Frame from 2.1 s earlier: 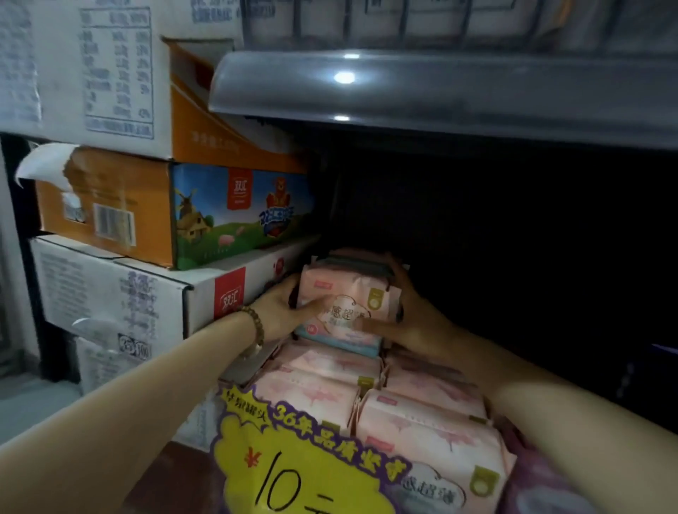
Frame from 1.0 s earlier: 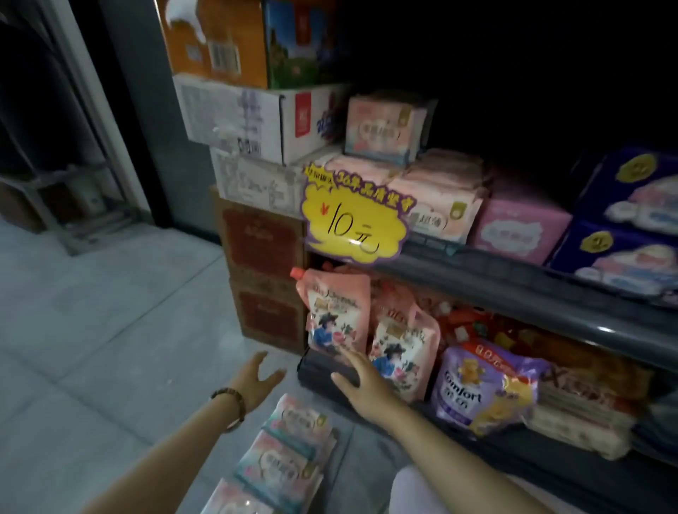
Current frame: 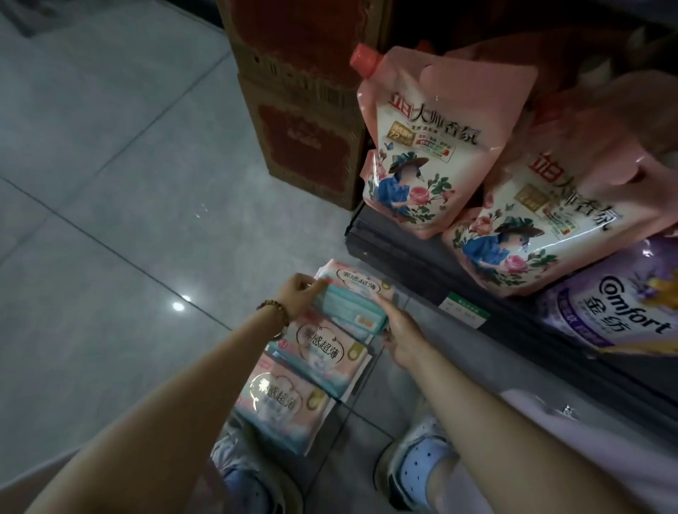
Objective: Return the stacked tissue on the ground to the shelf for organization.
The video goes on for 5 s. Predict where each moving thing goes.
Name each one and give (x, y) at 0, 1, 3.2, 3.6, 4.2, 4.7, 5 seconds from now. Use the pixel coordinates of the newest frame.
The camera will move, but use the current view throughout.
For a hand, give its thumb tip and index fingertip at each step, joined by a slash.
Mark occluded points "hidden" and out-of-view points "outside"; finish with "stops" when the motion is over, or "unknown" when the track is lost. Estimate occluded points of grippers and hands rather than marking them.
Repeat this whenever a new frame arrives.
pink and teal tissue packs: (353, 298) (296, 401) (240, 378) (341, 273) hidden hidden hidden
left hand: (329, 277)/(323, 293) (249, 356)/(263, 374) unknown
right hand: (372, 296)/(361, 303) (303, 414)/(307, 404) (267, 375)/(264, 369) (372, 310)/(371, 234) unknown

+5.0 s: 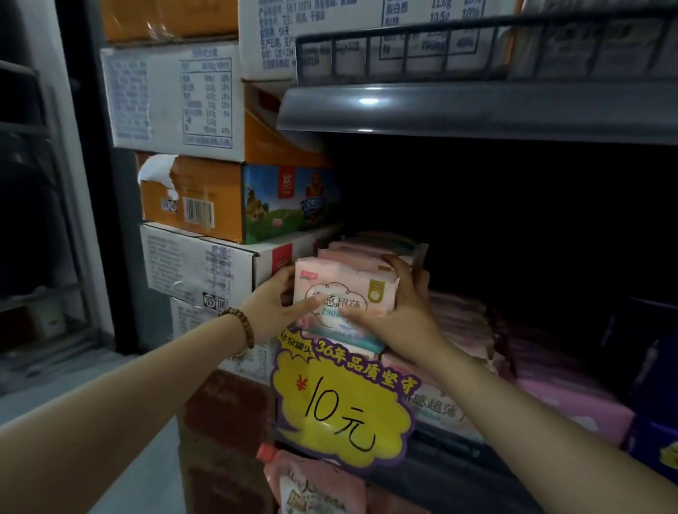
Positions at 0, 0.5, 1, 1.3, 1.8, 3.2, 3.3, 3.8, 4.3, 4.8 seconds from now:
pink and teal tissue packs: outside outside outside outside outside outside outside outside outside (491, 260)
left hand: (329, 298)/(311, 271) (285, 304)/(276, 285) outside outside outside outside outside outside (578, 398)/(505, 333) (407, 246)/(395, 238)
right hand: (341, 313)/(384, 252) (360, 306)/(397, 250) outside outside outside outside outside outside outside/(615, 355) (502, 264)/(496, 250)

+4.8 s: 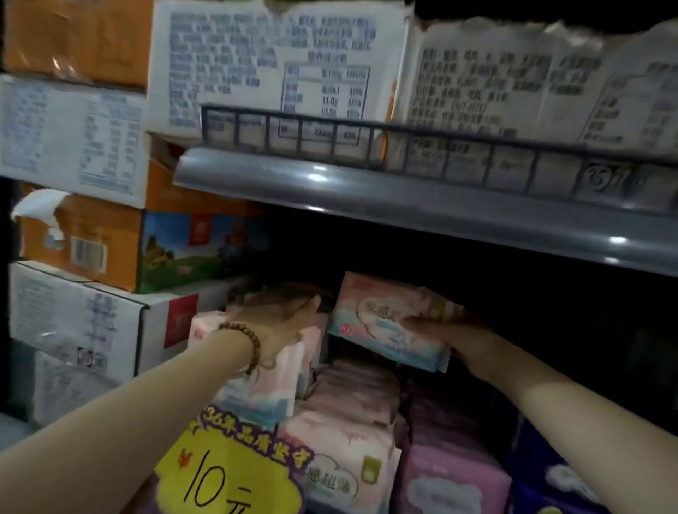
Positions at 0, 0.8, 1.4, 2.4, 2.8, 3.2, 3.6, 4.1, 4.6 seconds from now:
pink and teal tissue packs: (392, 321) (374, 335) (357, 329) (368, 322) stops
left hand: (316, 303)/(310, 292) (303, 320)/(317, 299) (289, 324)/(318, 305) (259, 432)/(259, 375) outside outside outside outside outside
right hand: (404, 324)/(402, 309) (370, 352)/(420, 315) (349, 344)/(398, 312) outside/(327, 427) outside outside outside outside outside

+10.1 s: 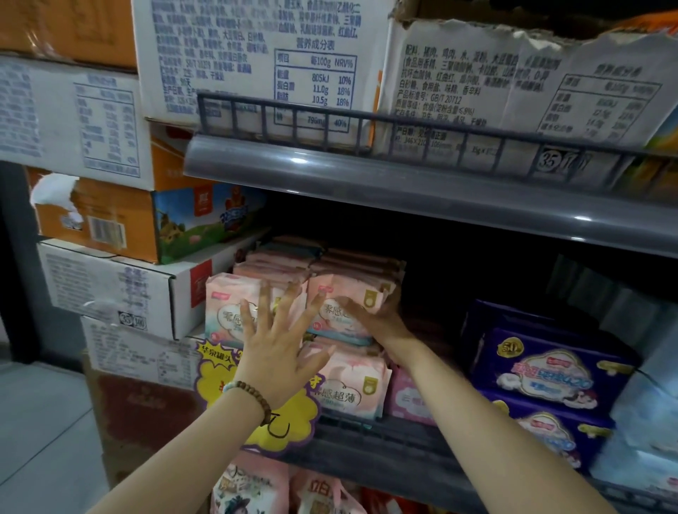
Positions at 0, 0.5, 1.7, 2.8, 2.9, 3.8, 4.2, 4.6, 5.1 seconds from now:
left hand: (330, 345)/(317, 295) (310, 360)/(284, 305) (442, 375)/(435, 340) (493, 277)/(455, 294) (496, 286)/(502, 313) (501, 311)/(466, 305) outside/(673, 364) outside outside
right hand: (333, 298)/(381, 284) (336, 361)/(327, 327) (432, 426)/(454, 378) (559, 360)/(560, 313) (552, 360)/(545, 321) (551, 425)/(569, 343) outside outside outside

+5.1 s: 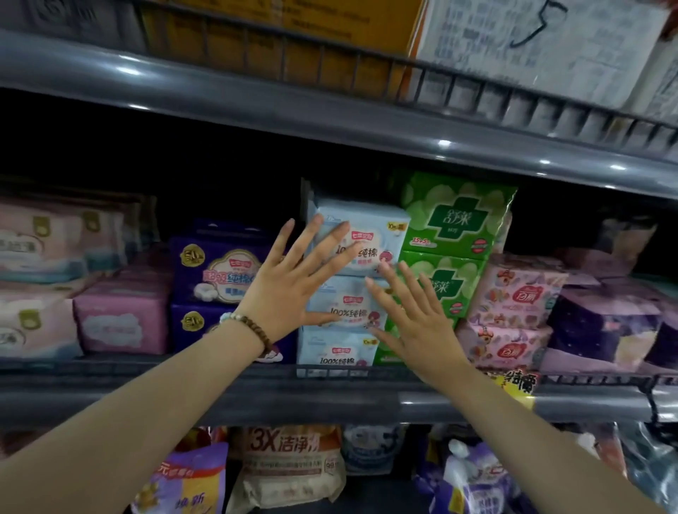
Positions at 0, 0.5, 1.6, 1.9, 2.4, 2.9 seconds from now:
left hand: (339, 313)/(352, 239) (328, 332)/(347, 248) (465, 318)/(459, 263) (501, 334)/(488, 290) (495, 372)/(487, 328) (492, 353)/(467, 316)
right hand: (370, 324)/(371, 276) (363, 342)/(356, 295) (462, 338)/(455, 301) (545, 343)/(552, 312) (519, 351)/(528, 320) (524, 347)/(518, 311)

